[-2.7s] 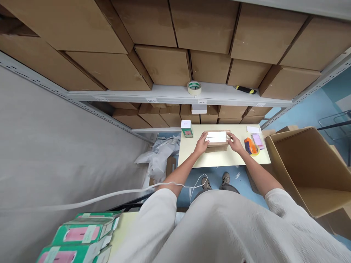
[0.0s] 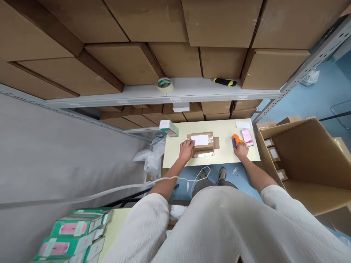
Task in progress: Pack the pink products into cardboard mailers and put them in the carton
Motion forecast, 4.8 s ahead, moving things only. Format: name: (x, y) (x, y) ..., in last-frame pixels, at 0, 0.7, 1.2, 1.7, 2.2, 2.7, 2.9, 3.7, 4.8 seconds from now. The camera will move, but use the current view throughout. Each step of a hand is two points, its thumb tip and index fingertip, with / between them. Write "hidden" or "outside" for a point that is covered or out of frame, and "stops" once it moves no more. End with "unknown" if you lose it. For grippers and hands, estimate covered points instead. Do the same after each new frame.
small brown cardboard mailer box: (202, 143) (199, 146) (199, 147) (198, 148) stops
orange and blue tape dispenser: (237, 142) (196, 137) (195, 137) (196, 138) (202, 138) (200, 138) (198, 138) (193, 140) (195, 139)
left hand: (191, 147)/(196, 141) (189, 147)/(195, 145) (189, 147)/(194, 145) (188, 147)/(194, 145) (188, 142)/(191, 139) (194, 137)/(191, 135) (193, 139)/(189, 135) unknown
right hand: (236, 148)/(237, 147) (207, 139)/(206, 136) (204, 135)/(205, 137) (206, 144)/(205, 136) (210, 143)/(209, 136) (208, 143)/(208, 136) (207, 143)/(207, 137) (207, 144)/(206, 138) (209, 141)/(207, 137)

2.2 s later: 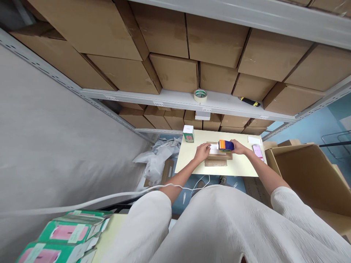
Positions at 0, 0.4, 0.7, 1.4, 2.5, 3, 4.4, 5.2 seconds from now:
orange and blue tape dispenser: (226, 146) (225, 146) (225, 146) (219, 147) (220, 146) (221, 146) (247, 150) (239, 149)
left hand: (209, 149)/(212, 146) (219, 145)/(215, 143) (218, 146)/(213, 142) unknown
right hand: (229, 152)/(229, 146) (229, 152)/(229, 146) (228, 152)/(229, 147) (228, 153)/(227, 147) (229, 151)/(229, 147) (229, 151)/(228, 147) (256, 154)/(252, 151) (247, 153)/(243, 148)

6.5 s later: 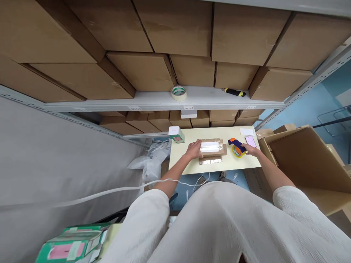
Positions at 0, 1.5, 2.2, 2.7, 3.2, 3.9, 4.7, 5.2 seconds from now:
small brown cardboard mailer box: (211, 150) (209, 151) (208, 141) (209, 145) (208, 140) (209, 143) (208, 143) (207, 138)
left hand: (202, 158)/(202, 140) (203, 145)/(200, 141) (199, 146)/(198, 145) (201, 148)/(199, 142) (200, 146)/(195, 144) (198, 145)/(201, 142) (198, 154)/(200, 142) (198, 147)/(198, 139)
right hand: (238, 146)/(240, 147) (216, 145)/(219, 140) (218, 145)/(220, 142) (218, 143)/(220, 142) (221, 141)/(225, 143) (221, 141)/(218, 139) (215, 150)/(217, 134) (215, 145)/(215, 130)

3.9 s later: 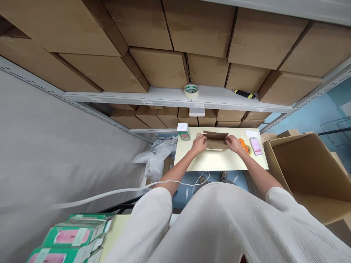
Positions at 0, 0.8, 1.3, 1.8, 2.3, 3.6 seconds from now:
left hand: (205, 143)/(208, 140) (204, 152)/(206, 140) (204, 145)/(204, 137) (203, 145)/(203, 135) (205, 151)/(207, 141) outside
right hand: (227, 140)/(225, 138) (221, 149)/(223, 134) (220, 144)/(221, 130) (223, 143)/(223, 130) (227, 147)/(226, 138) (218, 253)/(208, 252)

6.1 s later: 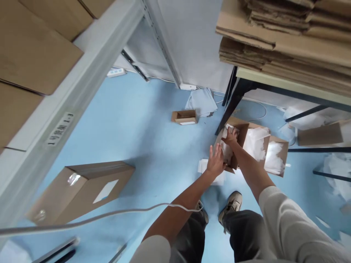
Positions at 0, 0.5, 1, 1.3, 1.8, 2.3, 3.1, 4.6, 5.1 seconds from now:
wad of white packing paper: (229, 136) (229, 135) (228, 137) (235, 137) (273, 141) outside hidden hidden hidden
left hand: (226, 162)/(224, 147) (223, 161)/(223, 147) (226, 164)/(226, 150) (232, 168)/(232, 151) (260, 191)/(257, 158) outside unknown
right hand: (220, 138)/(229, 127) (220, 143)/(223, 135) (231, 142)/(228, 137) (240, 140)/(234, 133) (283, 138)/(271, 127) outside unknown

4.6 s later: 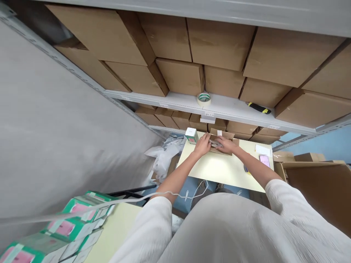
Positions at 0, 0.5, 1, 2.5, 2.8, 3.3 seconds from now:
wad of white packing paper: (216, 143) (216, 142) (206, 144) (204, 147) (204, 147) hidden
green and pink product box: (192, 136) (192, 136) (190, 134) (188, 131) (203, 129) (224, 141)
left hand: (209, 143)/(211, 135) (208, 140)/(212, 135) (195, 140)/(199, 133) (187, 135)/(185, 124) (195, 135)/(195, 122) (213, 146)/(217, 135)
right hand: (217, 148)/(214, 141) (224, 142)/(223, 141) (210, 139)/(206, 137) (198, 137)/(197, 127) (208, 138)/(210, 123) (231, 149)/(232, 138)

